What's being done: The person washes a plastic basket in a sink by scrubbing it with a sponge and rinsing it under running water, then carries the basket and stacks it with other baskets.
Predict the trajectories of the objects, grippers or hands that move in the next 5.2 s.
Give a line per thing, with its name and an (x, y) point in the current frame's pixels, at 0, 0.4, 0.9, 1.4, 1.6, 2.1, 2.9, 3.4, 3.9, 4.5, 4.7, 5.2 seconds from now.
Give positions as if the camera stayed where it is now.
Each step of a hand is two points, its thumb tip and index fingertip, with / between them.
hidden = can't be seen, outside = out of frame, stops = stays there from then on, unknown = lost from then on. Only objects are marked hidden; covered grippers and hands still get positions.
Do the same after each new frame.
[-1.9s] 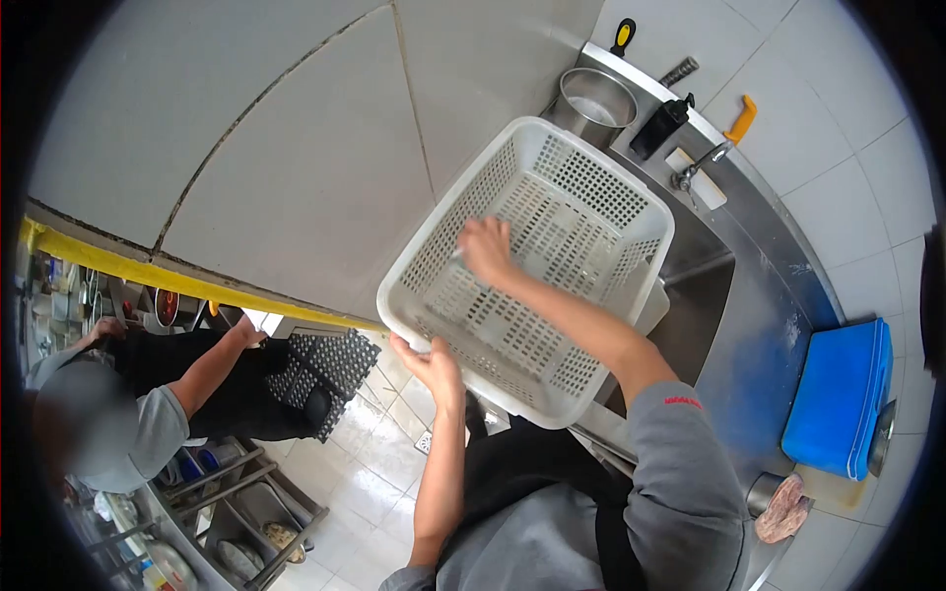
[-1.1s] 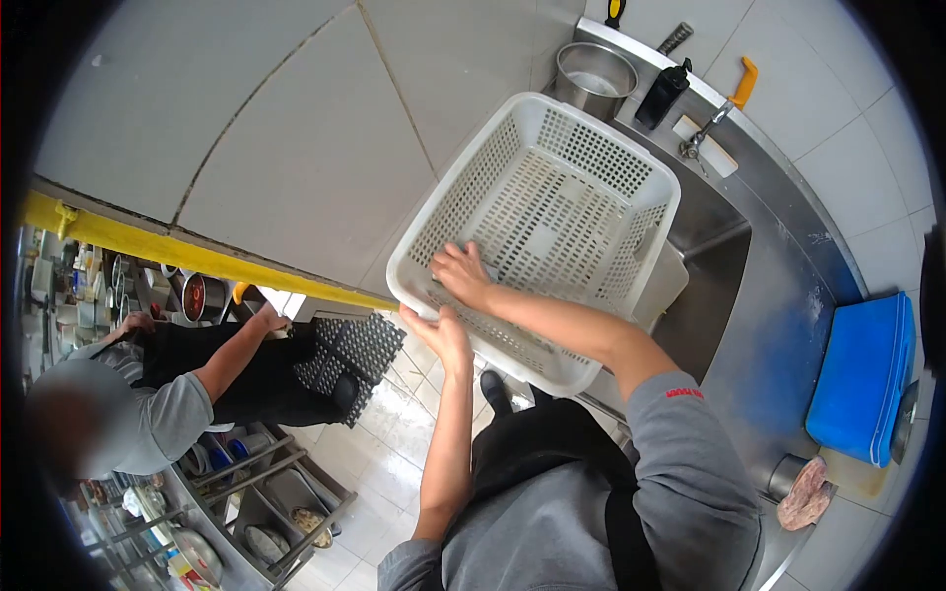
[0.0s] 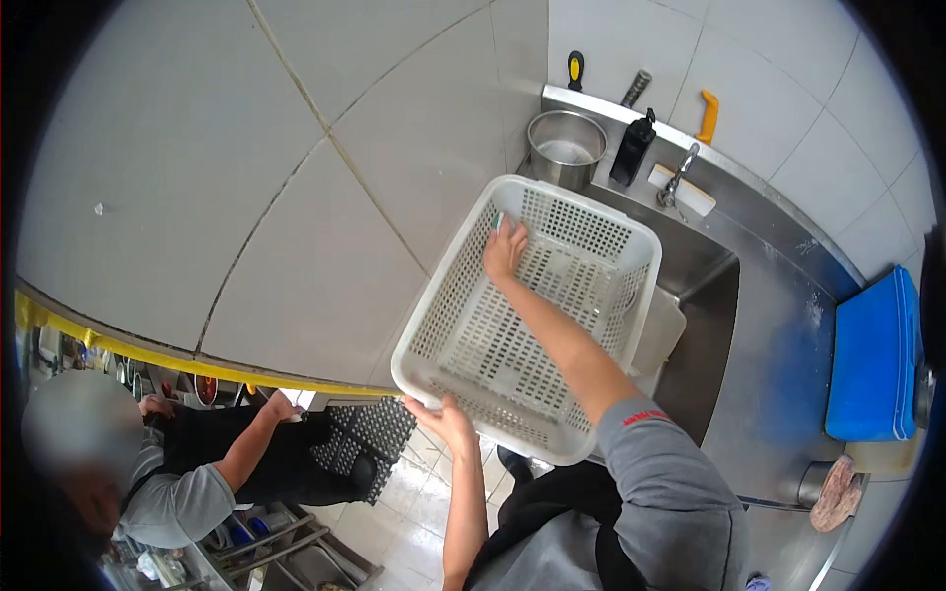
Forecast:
white perforated plastic basket: (529, 318) (531, 313) (531, 316) (531, 316) (532, 317) (532, 318) (530, 319) (530, 321) (531, 327) (538, 322) (548, 327) (622, 325)
green and blue sponge: (506, 225) (514, 177) (505, 246) (513, 225) (505, 222) (446, 361) (557, 290) (464, 358) (514, 396) (637, 342) (638, 348) (690, 313)
left hand: (448, 396)/(415, 382) (449, 397)/(416, 383) (450, 396)/(417, 384) (448, 399)/(417, 385) (447, 398)/(415, 383) (448, 398)/(415, 385) (449, 397)/(425, 391) (448, 396)/(424, 389) (449, 397)/(423, 389) (501, 365)/(472, 335) (653, 332)/(625, 321) (651, 293)/(637, 270)
right hand: (493, 235)/(506, 216) (513, 203)/(506, 192) (507, 246)/(502, 242) (512, 238)/(508, 234) (511, 232)/(507, 228) (455, 360)/(449, 359) (552, 303)/(545, 299) (482, 359)/(472, 355) (517, 384)/(516, 388) (647, 319)/(643, 314) (653, 324)/(644, 320) (712, 299)/(695, 290)

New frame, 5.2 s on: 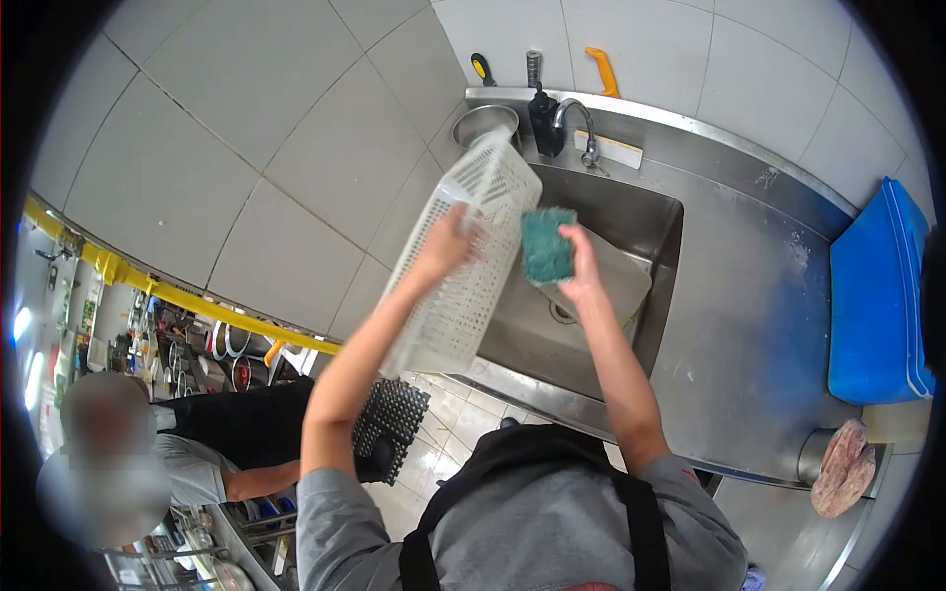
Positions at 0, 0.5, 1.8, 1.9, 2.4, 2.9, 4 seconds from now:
white perforated plastic basket: (461, 259) (465, 274) (460, 305) (457, 311) (440, 304) (448, 293) (447, 286)
green and blue sponge: (547, 245) (574, 205) (392, 290) (413, 234) (405, 260) (441, 312) (386, 211)
left hand: (477, 229)/(472, 214) (382, 304)/(393, 295) (407, 362)/(422, 359) (404, 364)/(419, 361) (385, 323)/(400, 329) (385, 304)/(400, 314) (391, 311)/(408, 322)
right hand: (566, 228)/(553, 224) (583, 182)/(575, 176) (404, 257)/(406, 255) (403, 258)/(404, 254) (405, 268)/(395, 252) (435, 316)/(430, 303) (383, 220)/(382, 212)

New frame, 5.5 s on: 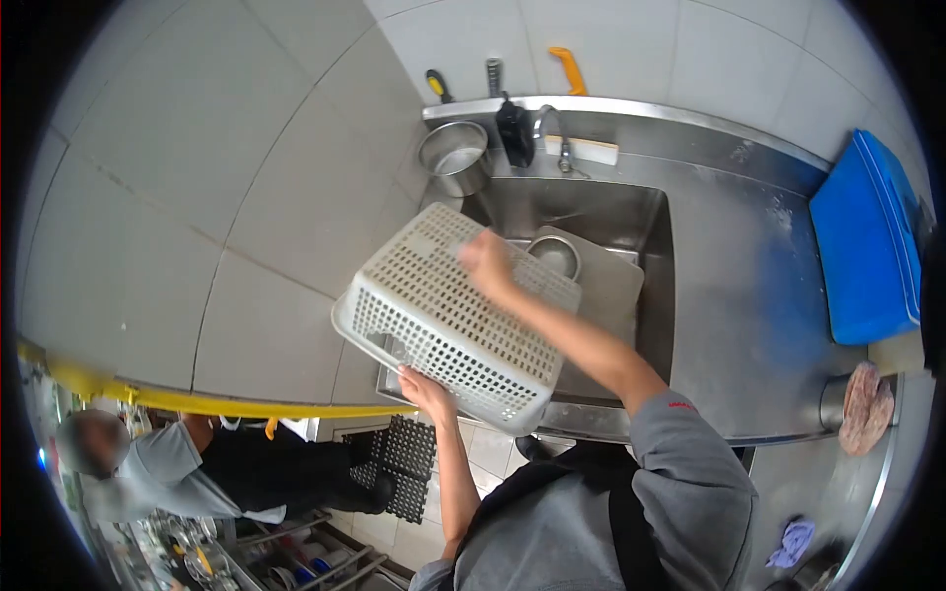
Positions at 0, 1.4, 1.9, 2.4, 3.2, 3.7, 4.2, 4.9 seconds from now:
white perforated plastic basket: (455, 318) (466, 315) (470, 316) (474, 317) (482, 333) (476, 323) (455, 314) (475, 340)
green and blue sponge: (467, 256) (558, 311) (523, 374) (546, 386) (540, 364) (524, 282) (516, 252) (426, 290)
left hand: (400, 369)/(418, 374) (405, 370)/(420, 362) (407, 371)/(425, 363) (415, 375)/(423, 363) (433, 385)/(437, 378) (423, 383)/(430, 372) (408, 377)/(428, 380) (441, 432)/(446, 415)
right hand: (448, 278)/(450, 265) (554, 323)/(551, 315) (519, 385)/(506, 379) (555, 400)/(542, 399) (547, 366)/(545, 358) (508, 302)/(509, 303) (507, 242)/(506, 234) (430, 296)/(416, 285)

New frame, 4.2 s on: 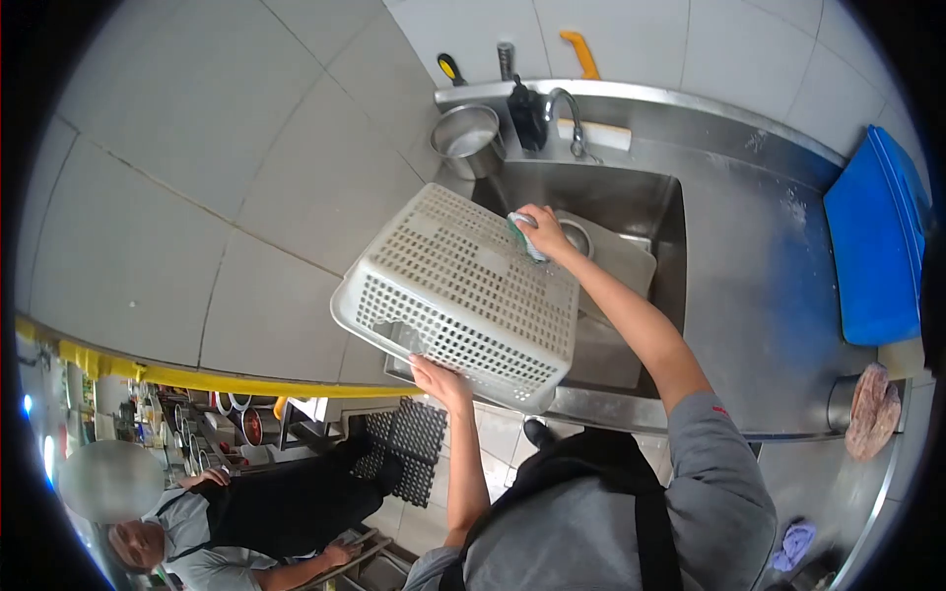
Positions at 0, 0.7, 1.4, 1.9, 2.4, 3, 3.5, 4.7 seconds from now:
white perforated plastic basket: (461, 295) (481, 322) (493, 316) (473, 321) (469, 322) (475, 314) (478, 315) (487, 320)
green and blue sponge: (525, 235) (445, 266) (407, 298) (400, 301) (462, 220) (401, 310) (433, 260) (402, 311)
left hand: (413, 358)/(434, 361) (445, 414)/(452, 397) (411, 353)/(429, 358) (400, 366)/(421, 372) (408, 386)/(427, 381) (413, 387)/(433, 381) stops
right hand: (516, 225)/(515, 217) (437, 277)/(423, 266) (403, 331)/(391, 328) (376, 308)/(368, 302) (437, 242)/(436, 238) (393, 307)/(384, 306) (422, 271)/(413, 269) (394, 332)/(383, 330)

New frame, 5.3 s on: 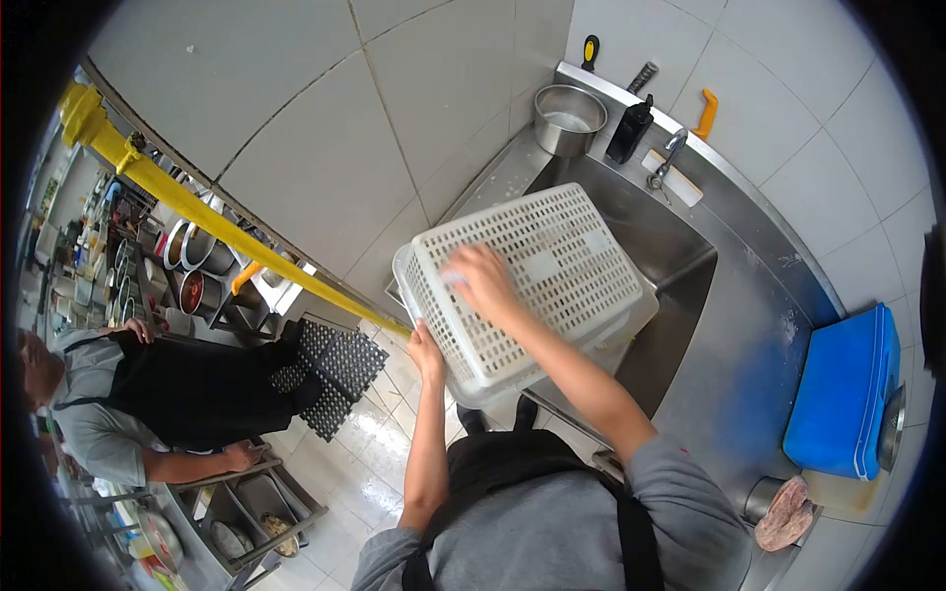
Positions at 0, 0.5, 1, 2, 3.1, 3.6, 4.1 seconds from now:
white perforated plastic basket: (519, 290) (517, 293) (519, 305) (643, 229) (652, 269) (654, 267) (627, 268)
green and blue sponge: (454, 275) (490, 277) (575, 154) (570, 122) stops
left hand: (418, 320)/(433, 324) (418, 322)/(432, 322) (424, 321)/(437, 315) (639, 183)/(640, 189) (656, 173)/(649, 178) (625, 172)/(619, 166) (685, 241)/(681, 223)
right hand: (462, 291)/(452, 280) (498, 281)/(493, 272) (600, 136)/(596, 136) (648, 165)/(647, 168) (707, 253)/(704, 222) (711, 316)/(722, 294) (655, 191)/(654, 183)

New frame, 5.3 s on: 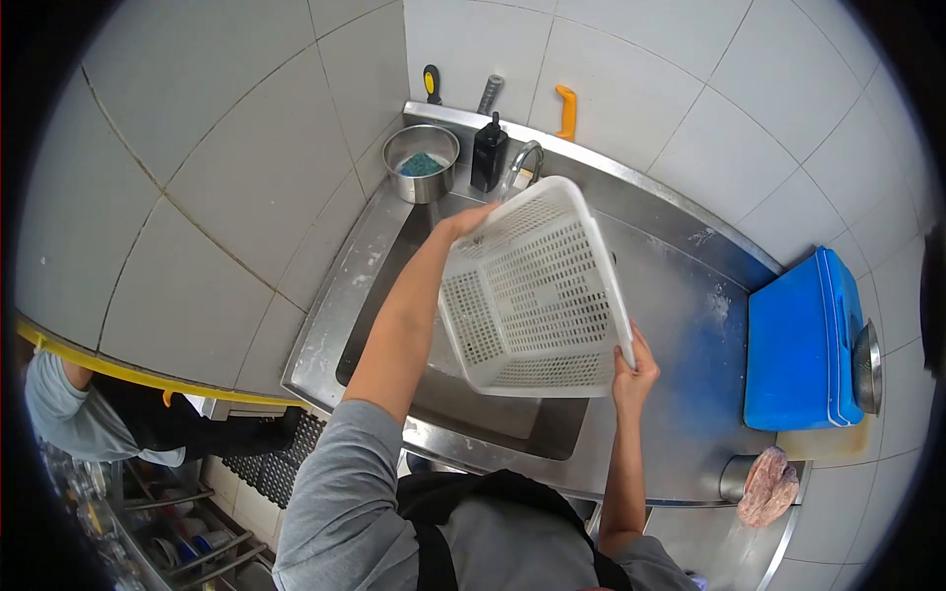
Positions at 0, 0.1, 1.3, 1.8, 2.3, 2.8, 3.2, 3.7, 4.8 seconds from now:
white perforated plastic basket: (535, 295) (539, 296) (486, 258) (484, 300) (461, 297) (495, 272) (531, 277) (507, 289) (542, 291)
left hand: (500, 201)/(495, 212) (484, 207)/(470, 217) (413, 206)/(432, 166) (426, 262)/(431, 220) (404, 261)/(411, 211) (411, 247)/(405, 211) (493, 192)/(496, 197) (550, 231)/(537, 219) (469, 246)/(450, 205)
right hand: (620, 350)/(626, 326) (627, 359)/(636, 335) (585, 317)/(553, 325) (484, 260)/(487, 257) (525, 217)/(507, 224) (545, 227)/(537, 220) (537, 252)/(542, 240) (561, 314)/(576, 281) (643, 343)/(653, 334)

